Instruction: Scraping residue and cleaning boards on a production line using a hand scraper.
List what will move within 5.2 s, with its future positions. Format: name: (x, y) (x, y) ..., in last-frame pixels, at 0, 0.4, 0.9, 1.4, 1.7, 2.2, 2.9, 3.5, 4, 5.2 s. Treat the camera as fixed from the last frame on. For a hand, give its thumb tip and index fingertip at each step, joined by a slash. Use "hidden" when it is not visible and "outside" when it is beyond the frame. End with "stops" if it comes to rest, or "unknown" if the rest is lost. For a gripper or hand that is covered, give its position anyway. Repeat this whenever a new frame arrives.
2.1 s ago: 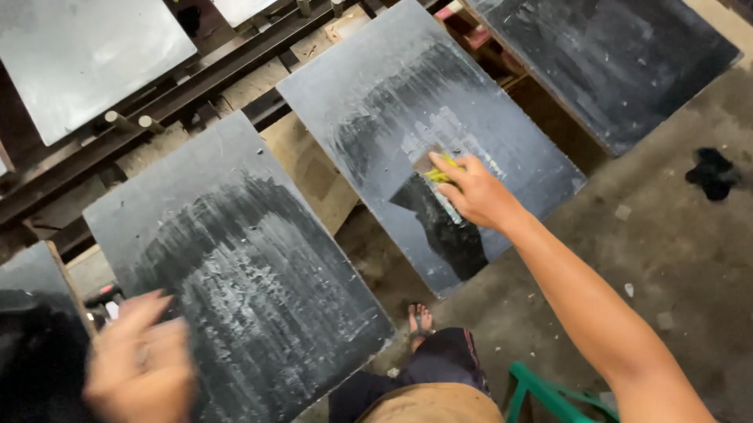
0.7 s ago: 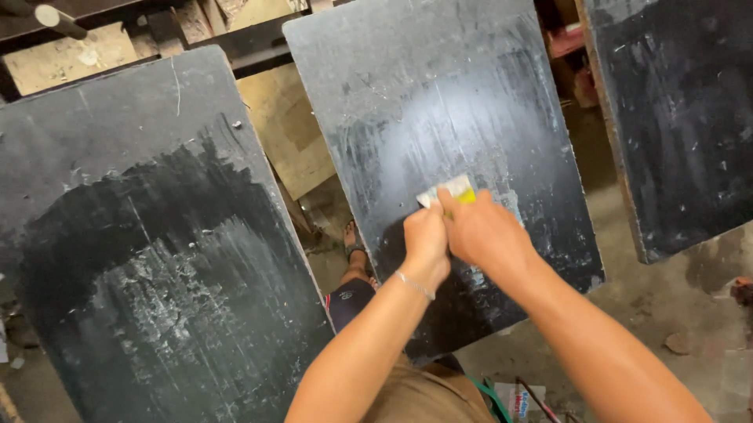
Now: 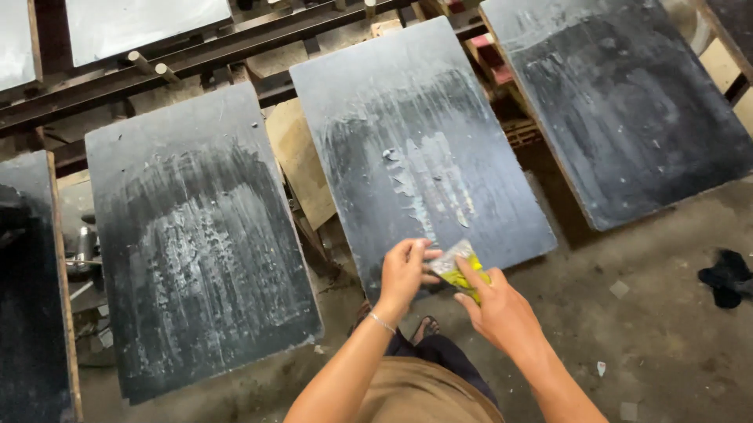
hand scraper with yellow wrapped handle: (460, 267) (495, 264) (471, 199) (435, 139) (437, 143) (493, 245) (476, 197) (430, 128) (464, 205) (415, 179)
left hand: (425, 244)/(432, 246) (483, 272)/(493, 276) (468, 206)/(478, 210) (432, 144)/(433, 154) (428, 137)/(425, 140) (466, 248)/(461, 278) (474, 218)/(486, 224) (431, 141)/(437, 146) (408, 137)/(408, 134) (413, 196)/(421, 198)
right hand: (460, 297)/(458, 260) (491, 289)/(488, 264) (470, 219)/(467, 206) (432, 152)/(432, 151) (435, 162)/(432, 133) (489, 272)/(488, 242) (480, 218)/(473, 198) (431, 141)/(423, 128) (465, 233)/(466, 193) (408, 193)/(406, 176)

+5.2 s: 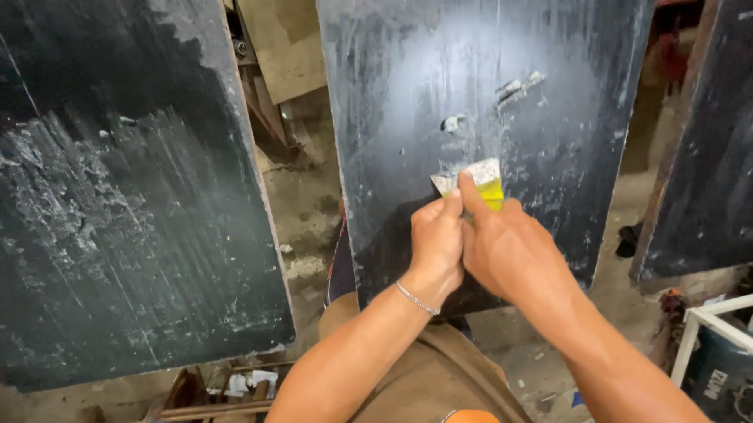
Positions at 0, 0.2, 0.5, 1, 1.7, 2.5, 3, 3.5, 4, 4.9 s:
hand scraper with yellow wrapped handle: (473, 188) (465, 140) (494, 202) (498, 343) (478, 312) (480, 259) (473, 163) (512, 295) (510, 283) (509, 130)
left hand: (457, 199)/(468, 209) (450, 154)/(461, 167) (462, 120)/(469, 128) (472, 331)/(449, 337) (462, 306)/(472, 326) (466, 256)/(489, 265) (458, 162)/(468, 177) (462, 170)/(478, 182) (484, 298)/(481, 314) (486, 133)/(494, 141)
right hand: (465, 228)/(466, 185) (460, 184)/(457, 142) (479, 254)/(505, 183) (518, 361)/(516, 310) (472, 352)/(472, 300) (474, 301)/(474, 246) (469, 206)/(465, 155) (508, 333)/(513, 279) (503, 314)/(503, 274) (505, 175)/(497, 134)

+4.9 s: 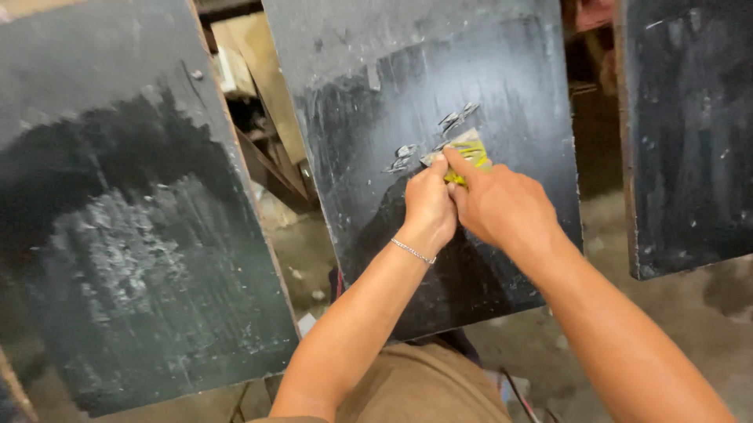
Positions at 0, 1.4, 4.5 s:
hand scraper with yellow wrapped handle: (461, 157) (451, 145) hidden
left hand: (445, 163)/(456, 169) (406, 155)/(408, 142) outside
right hand: (458, 194)/(450, 162) (478, 169)/(446, 124) unknown

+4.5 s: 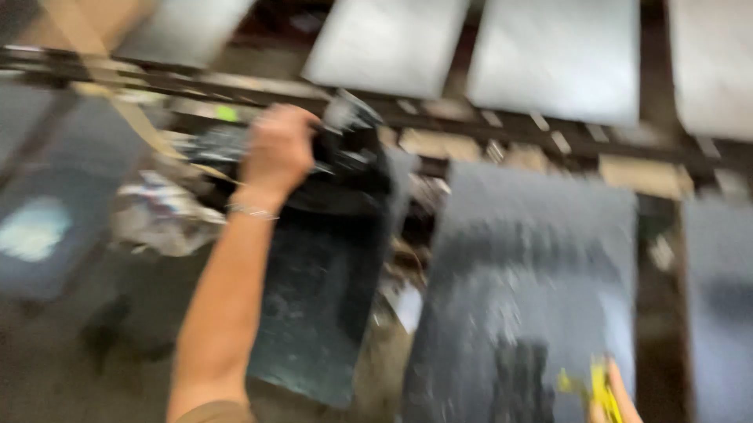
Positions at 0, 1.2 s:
black plastic bag: (329, 159) (366, 171)
left hand: (311, 131)/(317, 124) (403, 293)/(407, 286)

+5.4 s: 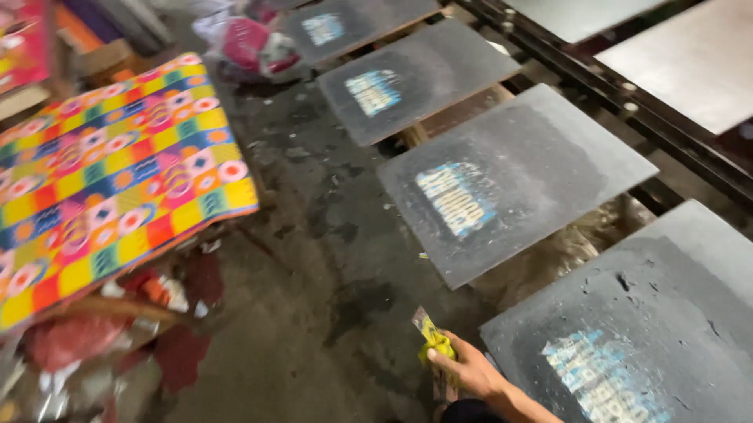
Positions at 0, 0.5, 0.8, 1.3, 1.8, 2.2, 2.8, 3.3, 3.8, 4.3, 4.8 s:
hand scraper with yellow wrapped handle: (433, 338) (519, 328) outside (518, 410) (477, 370) (504, 347) (649, 265) (530, 375) (478, 392) (511, 375) (622, 301)
right hand: (432, 353)/(431, 335) (506, 357)/(524, 318) outside outside/(529, 402) (455, 379)/(479, 362) (482, 345)/(498, 340) (626, 265)/(635, 267) (503, 374)/(535, 364) (455, 382)/(489, 373) (489, 366)/(514, 363) (606, 292)/(610, 298)

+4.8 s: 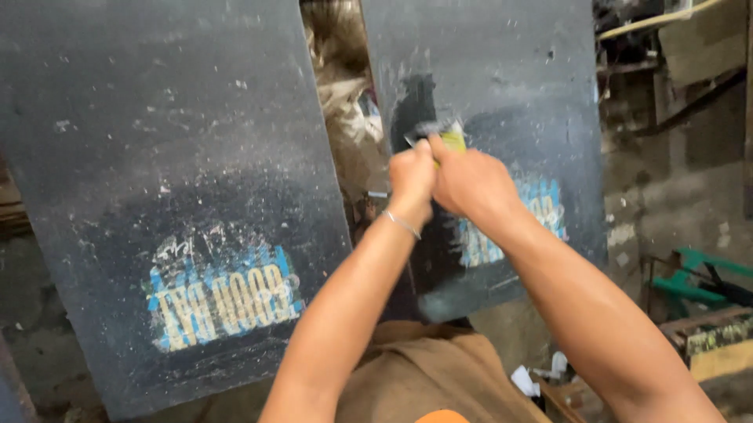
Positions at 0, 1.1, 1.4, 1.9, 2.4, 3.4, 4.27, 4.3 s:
hand scraper with yellow wrapped handle: (441, 141) (526, 261) (515, 306) (494, 321) (486, 276) (498, 138) (514, 309) (511, 309)
left hand: (425, 143)/(435, 153) (460, 150)/(482, 108) (487, 226)/(460, 248) (482, 319)/(485, 327) (471, 279)/(481, 288) (465, 100)/(464, 111) (513, 329)/(497, 339) (510, 324)/(503, 331)
right hand: (438, 166)/(438, 157) (528, 274)/(519, 243) (536, 311)/(510, 300) (494, 358)/(499, 312) (483, 308)/(481, 284) (480, 176)/(486, 133) (517, 345)/(515, 310) (516, 345)/(513, 310)

